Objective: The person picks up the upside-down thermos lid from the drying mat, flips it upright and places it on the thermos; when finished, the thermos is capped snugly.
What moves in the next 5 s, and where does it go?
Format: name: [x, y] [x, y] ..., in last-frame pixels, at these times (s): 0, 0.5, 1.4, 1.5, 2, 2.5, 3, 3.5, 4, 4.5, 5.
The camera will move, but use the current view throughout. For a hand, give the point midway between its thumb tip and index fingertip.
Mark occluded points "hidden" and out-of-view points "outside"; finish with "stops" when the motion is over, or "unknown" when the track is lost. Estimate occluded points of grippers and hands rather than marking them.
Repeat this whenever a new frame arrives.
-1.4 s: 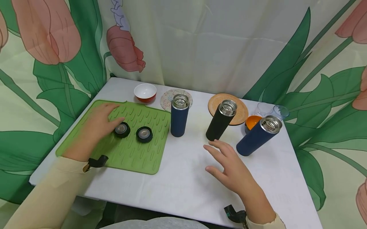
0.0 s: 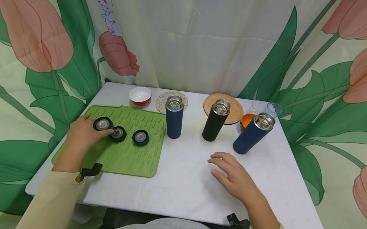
blue thermos lid: [103, 125] [148, 138] [187, 159] [187, 159] [188, 158] [188, 158] [190, 159] [186, 152] [186, 155] [176, 145] [160, 121]
left hand: [104, 127] [150, 139] [191, 163] [192, 164] [193, 159] [188, 152] [191, 159] [191, 154] [191, 159] [182, 148] [167, 123]
right hand: [211, 167] [203, 160] [192, 161] [192, 162] [194, 160] [194, 162] [192, 164] [197, 151] [192, 157] [192, 138] [181, 114]

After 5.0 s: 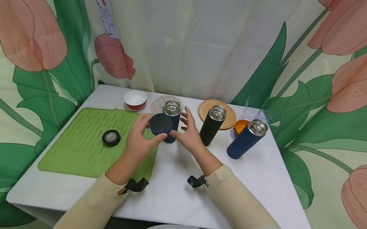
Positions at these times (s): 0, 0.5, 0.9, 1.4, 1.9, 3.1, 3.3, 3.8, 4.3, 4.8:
blue thermos lid: [161, 124] [170, 101] [172, 105] stops
left hand: [165, 126] [173, 102] [176, 105] stops
right hand: [179, 118] [170, 115] [170, 116] [169, 116] [171, 119] stops

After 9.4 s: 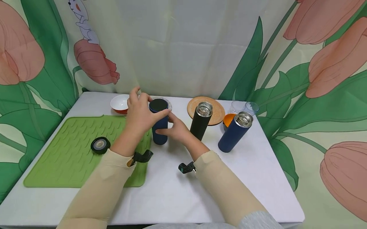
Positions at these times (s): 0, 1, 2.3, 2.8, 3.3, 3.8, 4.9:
left hand: [161, 107] [162, 108] [161, 109] [161, 108] [162, 110] [157, 115] [97, 149]
right hand: [161, 120] [159, 122] [159, 122] [158, 123] [158, 123] [158, 123] [193, 153]

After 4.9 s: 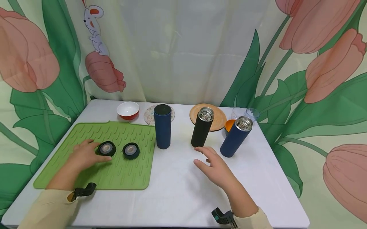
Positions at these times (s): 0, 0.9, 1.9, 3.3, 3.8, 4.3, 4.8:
black thermos lid with silver top: [107, 149] [152, 156] [185, 157] [189, 152] [191, 151] [190, 148] [194, 142]
left hand: [104, 151] [153, 158] [184, 166] [193, 156] [195, 155] [194, 149] [197, 142]
right hand: [195, 155] [187, 160] [189, 159] [192, 155] [194, 153] [210, 130] [202, 130]

